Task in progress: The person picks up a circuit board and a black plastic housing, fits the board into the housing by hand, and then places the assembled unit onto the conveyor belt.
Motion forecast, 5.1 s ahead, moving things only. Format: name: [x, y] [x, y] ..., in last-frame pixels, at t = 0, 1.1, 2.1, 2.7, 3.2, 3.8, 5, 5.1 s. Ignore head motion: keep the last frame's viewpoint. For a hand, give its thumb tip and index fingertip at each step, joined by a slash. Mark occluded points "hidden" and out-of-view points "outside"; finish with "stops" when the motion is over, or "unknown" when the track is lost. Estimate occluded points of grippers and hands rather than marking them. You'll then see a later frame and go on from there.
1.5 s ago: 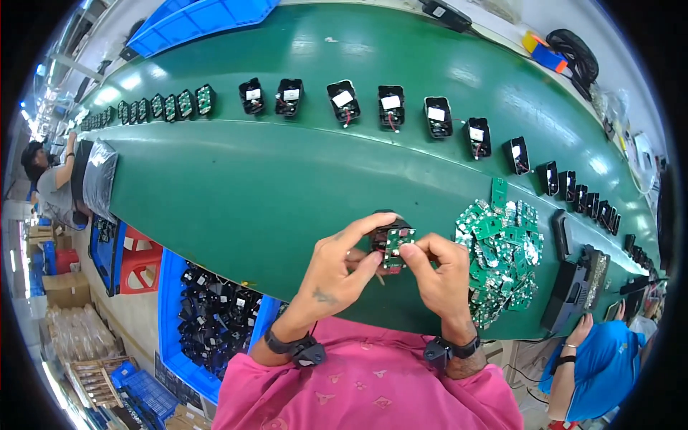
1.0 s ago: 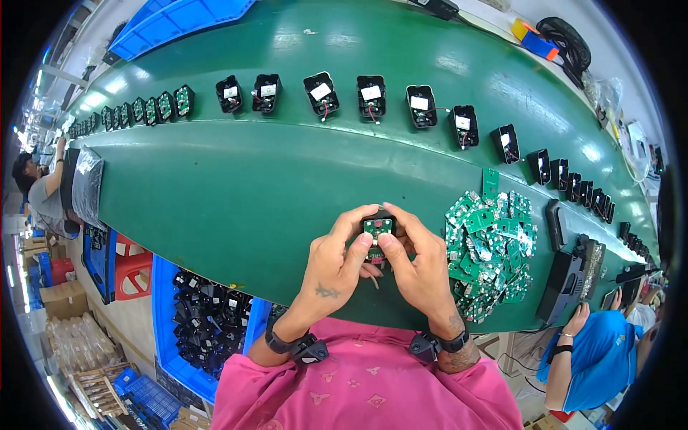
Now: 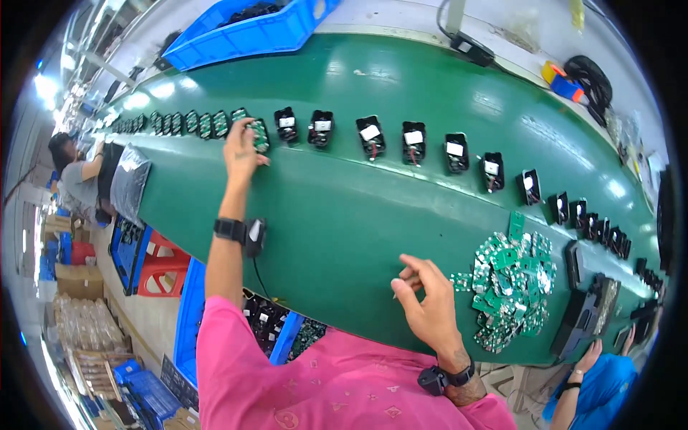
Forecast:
black plastic housing: [286, 124] [346, 251] [430, 265] [446, 276] [447, 266] [456, 269] [437, 257] [439, 253]
green circuit board: [462, 282] [446, 272] [429, 285] [431, 288] [441, 277] [449, 281] [430, 268] [431, 268]
left hand: [251, 131]/[254, 122] [346, 263]/[355, 240] [426, 298]/[427, 253] [430, 291]/[434, 251] [435, 286]/[435, 246] [435, 290]/[443, 249] [426, 279]/[425, 236] [428, 275]/[424, 234]
right hand: [402, 281]/[406, 259] [457, 271]/[458, 253] [440, 287]/[446, 274] [435, 290]/[439, 280] [452, 289]/[455, 287] [454, 295]/[458, 297] [440, 272]/[446, 270] [441, 273]/[447, 268]

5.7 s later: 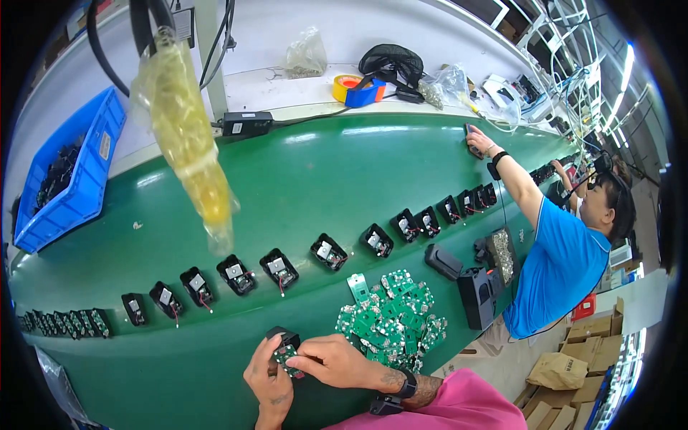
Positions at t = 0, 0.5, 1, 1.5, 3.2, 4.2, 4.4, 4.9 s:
black plastic housing: [284, 346] [292, 331] [293, 343] [279, 330] [282, 342] [114, 310] stops
green circuit board: [288, 359] [293, 337] [292, 347] [282, 336] [282, 348] [113, 312] stops
black plastic housing: [133, 309] [133, 309] [133, 309] [133, 309] [133, 309] [133, 309] [135, 312] [321, 382]
left hand: [285, 357]/[278, 340] [290, 346]/[279, 319] [284, 350]/[277, 329] [281, 345]/[267, 327] [274, 348]/[266, 334] [130, 320]/[119, 280] [146, 320]/[120, 290] [309, 377]/[321, 362]
right hand: [292, 362]/[301, 363] [295, 336]/[314, 343] [294, 345]/[283, 321] [293, 342]/[288, 319] [285, 344]/[273, 326] [372, 283]/[380, 268] [378, 279]/[379, 254] [342, 330]/[336, 320]

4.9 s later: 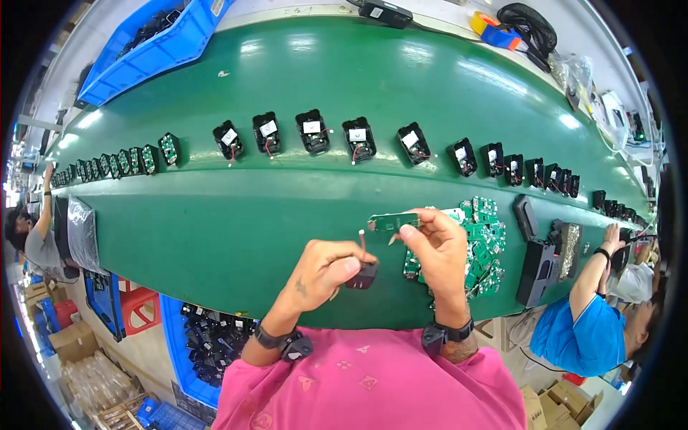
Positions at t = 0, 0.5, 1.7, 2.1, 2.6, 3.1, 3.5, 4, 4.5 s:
black plastic housing: [361, 273] [388, 243] [397, 229] [401, 237] [384, 230] [378, 230] [395, 238] [382, 237] [361, 236]
green circuit board: [393, 223] [393, 246] [396, 242] [395, 252] [388, 240] [386, 239] [396, 246] [379, 241] [361, 238]
left hand: [353, 260]/[368, 257] [381, 251]/[383, 228] [376, 249]/[378, 203] [380, 261]/[396, 217] [379, 245]/[379, 209] [390, 248]/[384, 205] [376, 240]/[391, 212] [370, 243]/[370, 215] [353, 232]/[352, 214]
right hand: [406, 229]/[404, 216] [406, 252]/[402, 242] [398, 254]/[401, 252] [400, 261]/[402, 259] [398, 243]/[402, 244] [396, 239]/[396, 240] [398, 240]/[405, 252] [382, 238]/[390, 243] [364, 232]/[359, 207]

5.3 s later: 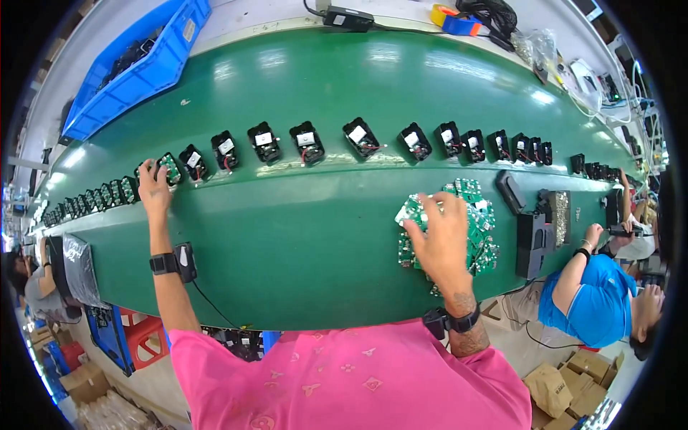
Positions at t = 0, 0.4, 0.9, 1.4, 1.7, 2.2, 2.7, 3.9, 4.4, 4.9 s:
black plastic housing: [192, 162] [207, 155] [332, 253] [364, 223] [369, 222] [387, 230] [406, 212] [417, 178] [429, 189] [422, 188]
green circuit board: hidden hidden [366, 216] [383, 225] [375, 239] [383, 233] [378, 228] [410, 206] [414, 220] [412, 215]
left hand: [161, 168]/[152, 156] [215, 174]/[201, 141] [285, 254]/[303, 239] [359, 242]/[365, 245] [376, 247]/[382, 234] [383, 248]/[381, 211] [386, 235]/[375, 207] [400, 217]/[397, 179] [403, 227]/[424, 193] [402, 224]/[412, 188]
right hand: [408, 228]/[419, 200] [410, 232]/[421, 192] [371, 221]/[362, 195] [395, 229]/[385, 214] [388, 239]/[383, 225] [393, 234]/[390, 221] [390, 235]/[389, 223] [419, 220]/[422, 221] [421, 234]/[426, 234] [422, 227]/[426, 225]

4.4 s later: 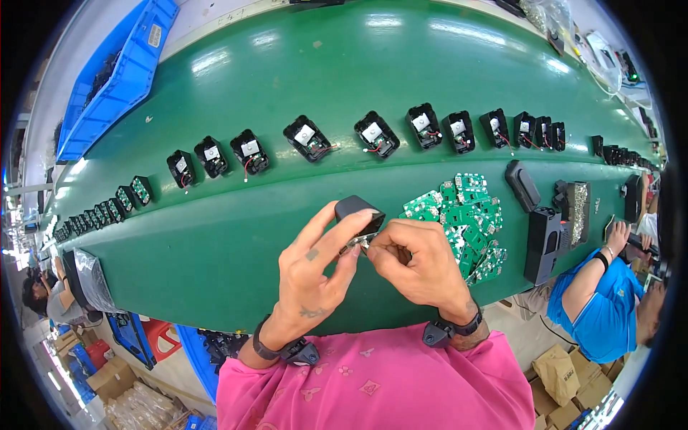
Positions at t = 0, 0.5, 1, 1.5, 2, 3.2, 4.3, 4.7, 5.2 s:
black plastic housing: [359, 218] [351, 217] [353, 222] [354, 224] [308, 219] [340, 214] [330, 226] [314, 227] [160, 188]
green circuit board: [361, 241] [358, 235] [361, 243] [360, 249] [320, 226] [343, 229] [330, 229] [312, 231] [159, 187]
left hand: [350, 248]/[366, 212] [350, 244]/[352, 205] [354, 251]/[350, 209] [352, 254]/[358, 220] [314, 234]/[298, 198] [330, 230]/[328, 192] [327, 222]/[321, 203] [312, 227]/[308, 208] [156, 185]/[153, 173]
right hand: [372, 254]/[379, 254] [373, 247]/[376, 245] [377, 254]/[380, 255] [374, 255]/[378, 257] [343, 227]/[352, 226] [352, 235]/[360, 248] [341, 217]/[329, 188] [322, 217]/[310, 196] [324, 248]/[313, 224]

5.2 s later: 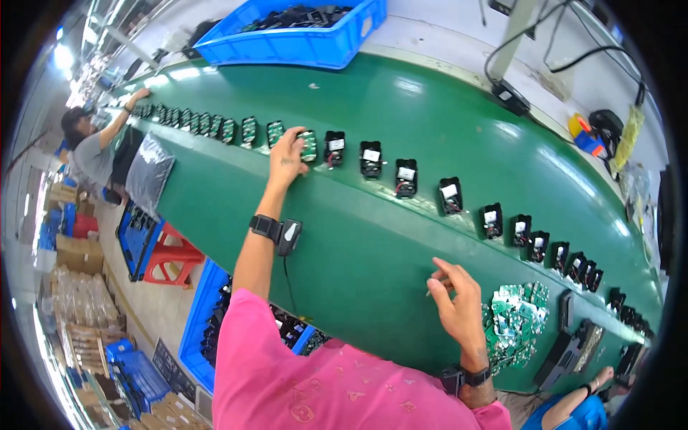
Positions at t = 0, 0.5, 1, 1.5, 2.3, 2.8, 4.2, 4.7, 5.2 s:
black plastic housing: [334, 147] [336, 142] [424, 274] [463, 284] [471, 279] [477, 287] [485, 279] [482, 281] [481, 284]
left hand: [305, 142]/[306, 130] [328, 154]/[346, 122] [419, 284]/[430, 283] [464, 298]/[474, 295] [469, 295]/[477, 257] [471, 302]/[484, 263] [467, 292]/[486, 258] [475, 306]/[493, 269] [464, 292]/[483, 270]
right hand: [437, 284]/[439, 262] [505, 313]/[523, 296] [530, 306]/[533, 296] [492, 290]/[486, 291] [478, 300]/[483, 288] [484, 300]/[486, 297] [487, 299]/[489, 299] [486, 294]/[484, 300] [485, 293]/[486, 304]

